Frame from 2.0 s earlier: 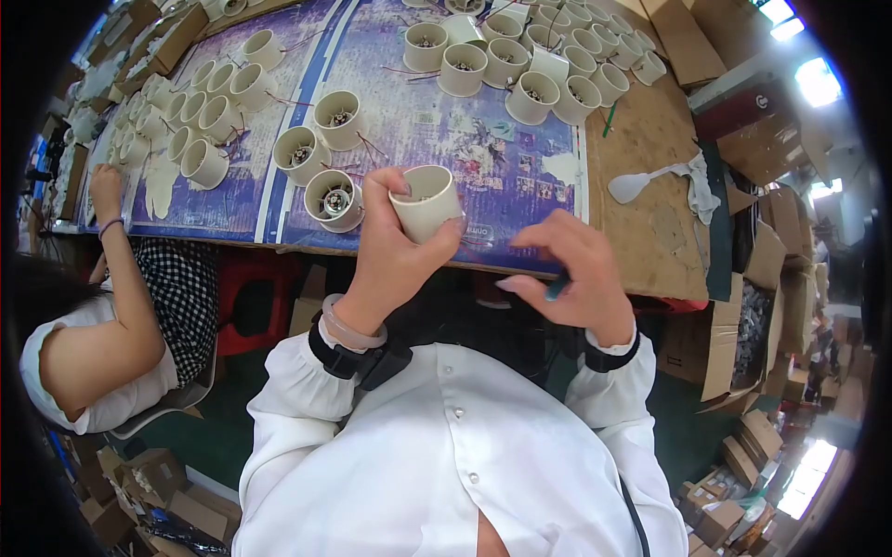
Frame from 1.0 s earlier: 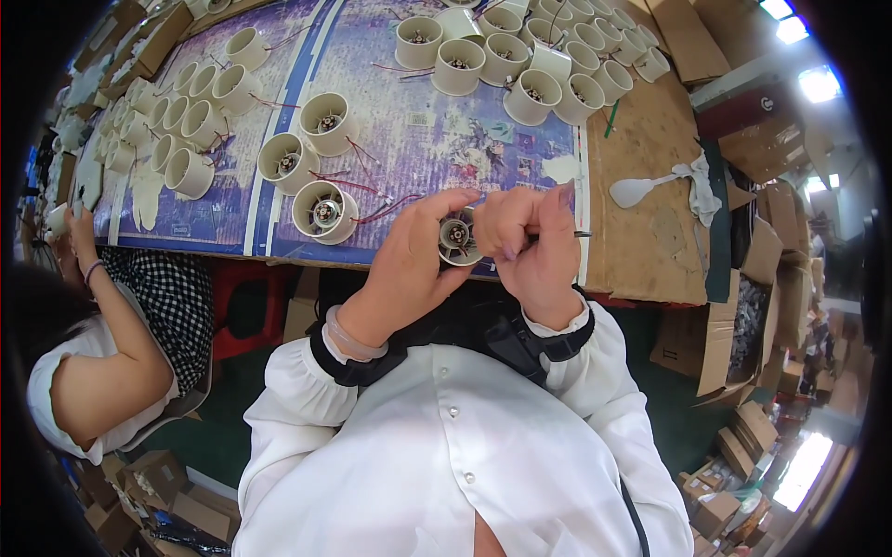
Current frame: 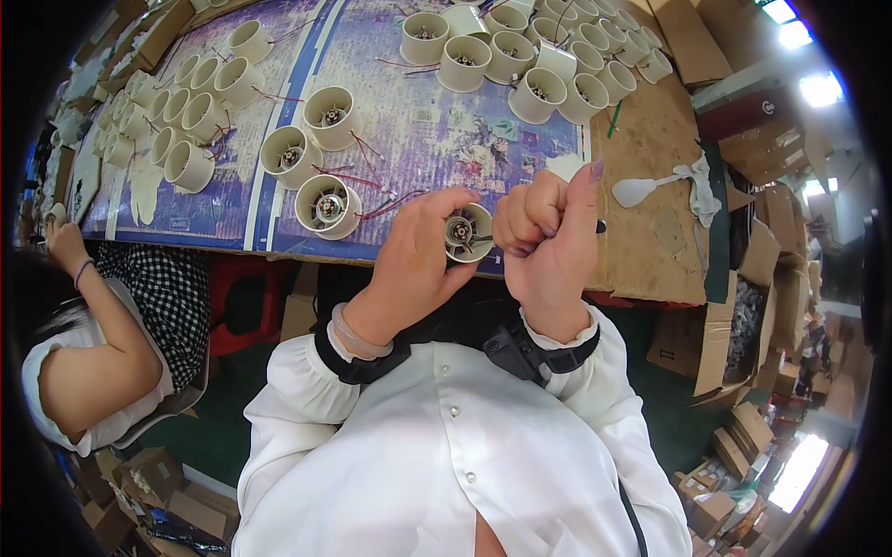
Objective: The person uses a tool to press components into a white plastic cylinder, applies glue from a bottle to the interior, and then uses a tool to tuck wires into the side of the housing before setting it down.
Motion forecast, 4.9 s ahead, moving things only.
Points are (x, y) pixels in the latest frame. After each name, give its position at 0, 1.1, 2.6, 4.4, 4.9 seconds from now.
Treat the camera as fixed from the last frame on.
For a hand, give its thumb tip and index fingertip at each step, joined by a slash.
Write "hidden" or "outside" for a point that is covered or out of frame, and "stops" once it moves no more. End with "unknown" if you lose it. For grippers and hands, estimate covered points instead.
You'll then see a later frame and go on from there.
teal tweezers: (537, 234) (534, 242) (532, 247) (531, 251) (519, 256)
right hand: (600, 161)/(552, 227) (595, 183)/(537, 244) (578, 187)/(531, 250) (589, 201)/(533, 255) (558, 217)/(515, 264)

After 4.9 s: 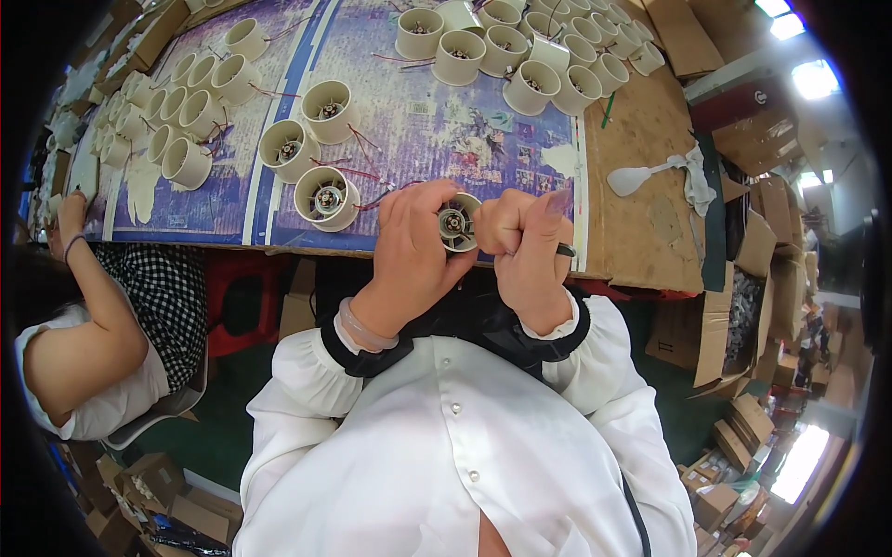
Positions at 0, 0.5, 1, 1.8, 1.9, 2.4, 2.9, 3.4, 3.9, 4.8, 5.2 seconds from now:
white plastic cylinder housing with wires: (459, 221) (440, 213) (443, 210) (439, 205) (435, 205) (455, 220) (462, 223) stops
teal tweezers: (519, 241) (569, 281) (514, 317) (506, 290) (514, 284) (591, 268) (574, 239) (531, 222) (524, 233) (533, 225) (529, 236)
left hand: (465, 242)/(456, 191) (465, 238)/(436, 176) (467, 234)/(443, 173) (472, 224)/(435, 166) (470, 225)/(436, 165) (466, 235)/(449, 179) (464, 246)/(469, 190) unknown
right hand: (556, 200)/(514, 250) (547, 249)/(542, 261) (491, 277)/(495, 278) (477, 256)/(479, 247) (479, 254)/(482, 247) (543, 237)/(536, 247) (628, 188)/(571, 237) (568, 163)/(522, 216) (557, 190)/(510, 229) (575, 170)/(527, 215) (579, 190)/(525, 226)

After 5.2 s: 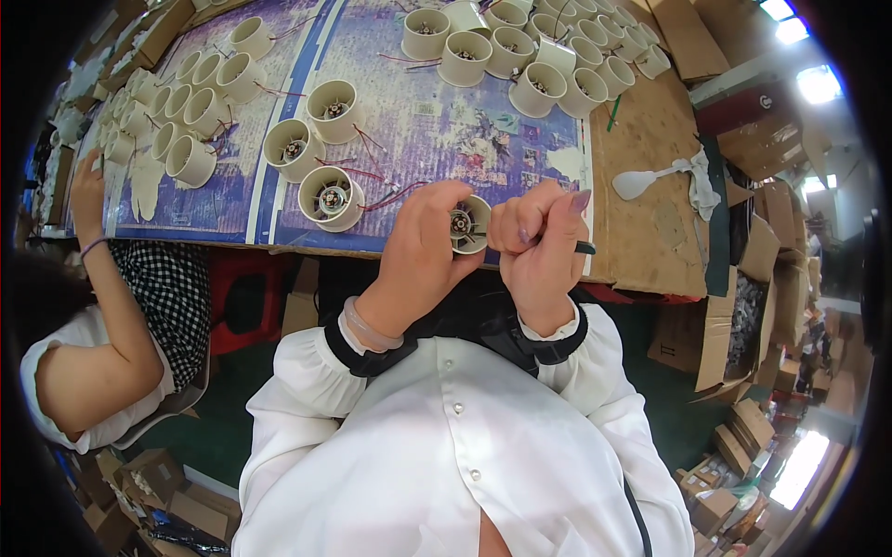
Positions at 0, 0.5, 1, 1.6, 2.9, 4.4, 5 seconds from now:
teal tweezers: (534, 240) (537, 233) (534, 244) (530, 258) (532, 239) stops

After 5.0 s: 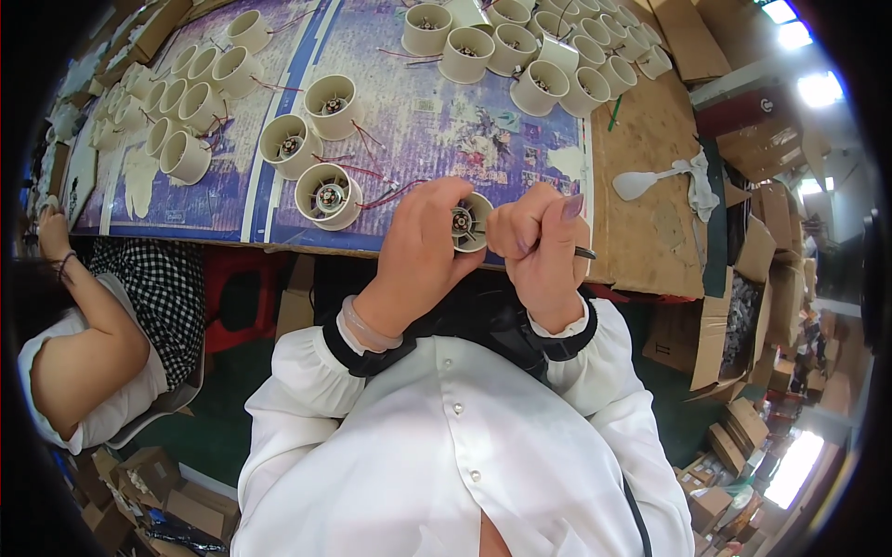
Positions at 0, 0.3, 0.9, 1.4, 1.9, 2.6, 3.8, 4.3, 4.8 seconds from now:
teal tweezers: (535, 242) (536, 241) (525, 238) (529, 244) (620, 249) (546, 242) (505, 290) (513, 285) (524, 284)
right hand: (577, 200)/(526, 240) (576, 196)/(526, 238) (552, 197)/(511, 236) (558, 199)/(516, 239) (707, 228)/(623, 251) (501, 198)/(499, 173) (487, 241)/(484, 222) (491, 254)/(477, 226) (496, 260)/(482, 238)

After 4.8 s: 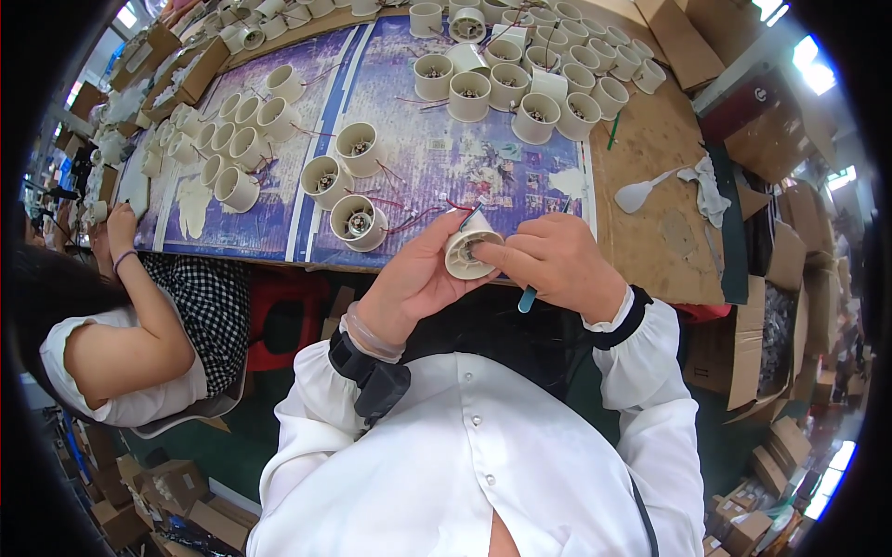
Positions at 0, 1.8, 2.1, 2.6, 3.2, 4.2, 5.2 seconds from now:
white plastic cylinder housing with wires: (471, 248) (490, 248) (465, 242) (440, 234) (447, 234) (392, 236) (403, 251)
teal tweezers: (530, 294) (555, 258) (600, 231) (540, 213) stops
white glue bottle with long nozzle: (636, 195) (636, 195) (636, 195) (636, 195) (619, 215) (571, 265) (555, 280)
left hand: (451, 211)/(480, 218) (490, 263)/(480, 212) (484, 258)/(465, 213) (464, 247)/(431, 203) (464, 248)/(432, 204) (436, 267)/(378, 194) (450, 282)/(388, 215)
right hand: (502, 272)/(486, 252) (598, 222)/(545, 253) (579, 198)/(568, 207) (558, 240)/(569, 218) (599, 221)/(613, 207) (594, 269)/(565, 240) (553, 282)/(562, 260)

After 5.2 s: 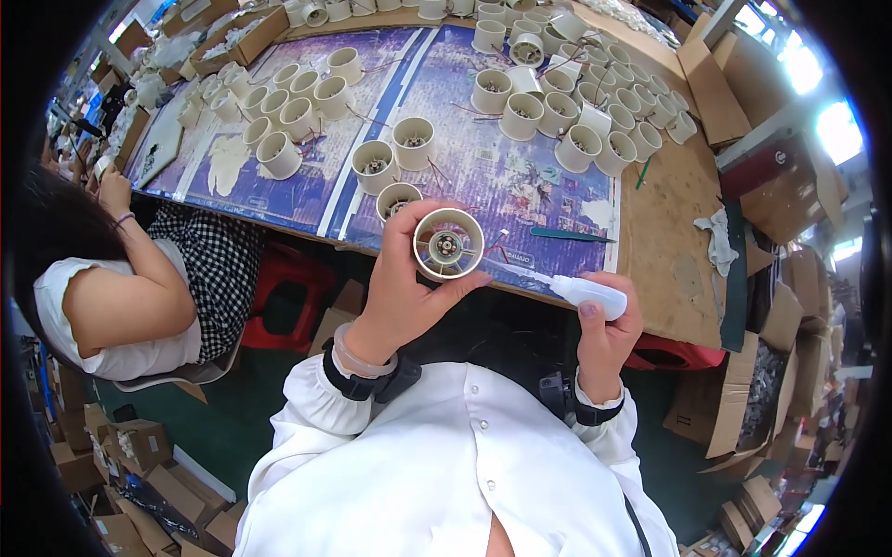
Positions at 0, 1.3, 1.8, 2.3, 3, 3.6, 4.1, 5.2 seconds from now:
white plastic cylinder housing with wires: (447, 244) (457, 250) (462, 253) (466, 256) (469, 259) (467, 261) (468, 265) (470, 268)
white glue bottle with long nozzle: (585, 294) (570, 295) (582, 290) (583, 292) (570, 306) (568, 305) (570, 305) (576, 302)
right hand: (581, 297)/(590, 279) (559, 321)/(597, 287) (586, 316)/(613, 277) (597, 326)/(616, 273) (571, 349)/(606, 292) (577, 347)/(604, 288) (581, 352)/(605, 289) (592, 343)/(609, 285)

